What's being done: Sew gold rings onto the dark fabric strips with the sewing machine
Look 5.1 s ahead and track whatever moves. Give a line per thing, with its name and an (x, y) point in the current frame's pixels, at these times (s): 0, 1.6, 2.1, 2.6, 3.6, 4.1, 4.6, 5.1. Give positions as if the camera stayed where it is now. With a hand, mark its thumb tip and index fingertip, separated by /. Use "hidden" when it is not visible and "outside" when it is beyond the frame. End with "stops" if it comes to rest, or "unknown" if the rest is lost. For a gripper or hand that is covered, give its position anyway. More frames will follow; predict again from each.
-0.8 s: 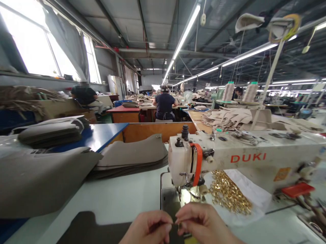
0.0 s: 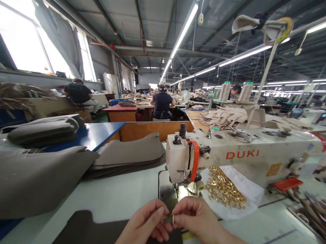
dark grey fabric panel: (112, 232) (112, 232) (112, 232) (112, 232) (122, 235) (124, 232) (126, 229) (126, 222)
small dark fabric strip: (167, 218) (171, 218) (171, 221) (168, 217) (177, 206) (177, 208) hidden hidden
right hand: (171, 222)/(172, 217) (176, 226)/(176, 227) (177, 227)/(174, 228) (182, 225)/(177, 224) (182, 210)/(178, 213) (183, 217)/(182, 220) outside/(187, 240) (174, 241)/(176, 237)

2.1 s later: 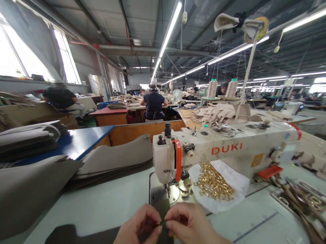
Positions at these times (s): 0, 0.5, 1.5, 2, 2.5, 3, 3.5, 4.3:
dark grey fabric panel: (104, 238) (104, 238) outside (110, 243) (112, 239) (113, 232) (113, 231) (118, 228)
small dark fabric strip: (162, 223) (159, 220) (168, 208) (168, 209) hidden hidden hidden hidden
right hand: (168, 229)/(165, 230) (173, 226)/(168, 226) (173, 210)/(169, 214) (175, 217)/(174, 220) outside/(179, 240) (166, 243)/(168, 239) outside/(169, 239) outside/(170, 238)

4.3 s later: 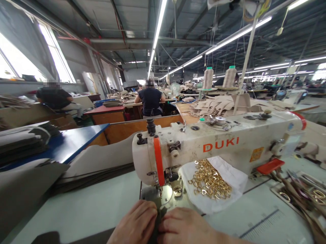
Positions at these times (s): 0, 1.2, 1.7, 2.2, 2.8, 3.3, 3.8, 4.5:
dark grey fabric panel: (99, 239) outside (103, 220) (104, 218) (97, 228) (100, 225) (102, 224) (102, 227)
left hand: (156, 219)/(160, 218) (151, 214)/(161, 217) (157, 197)/(162, 199) (159, 195)/(162, 197) (154, 205)/(161, 197) (153, 212)/(160, 196) (158, 196)/(162, 200) (158, 205)/(160, 210)
right hand: outside/(160, 242) (161, 234)/(162, 228) (165, 217)/(165, 214) (167, 213)/(164, 212) (160, 228)/(161, 223) (162, 229)/(161, 223) (162, 226)/(162, 222) (156, 240)/(161, 233)

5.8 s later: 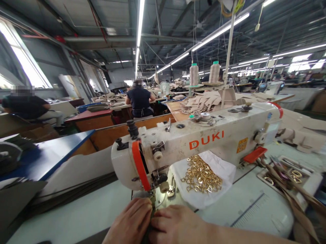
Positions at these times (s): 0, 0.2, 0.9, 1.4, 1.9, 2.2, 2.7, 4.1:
dark grey fabric panel: (96, 239) (94, 242) (93, 242) outside outside outside outside outside
left hand: (151, 217)/(155, 211) (147, 214)/(155, 211) (150, 214)/(155, 210) (150, 212)/(155, 211) (149, 209)/(154, 216) (147, 211)/(154, 216) (148, 206)/(155, 208) (146, 217)/(152, 201)
right hand: (151, 242)/(154, 236) outside/(155, 236) (152, 239)/(156, 230) (153, 236)/(154, 224) (154, 237)/(154, 226) (156, 235)/(154, 228) (157, 227)/(157, 223) (159, 231)/(156, 228)

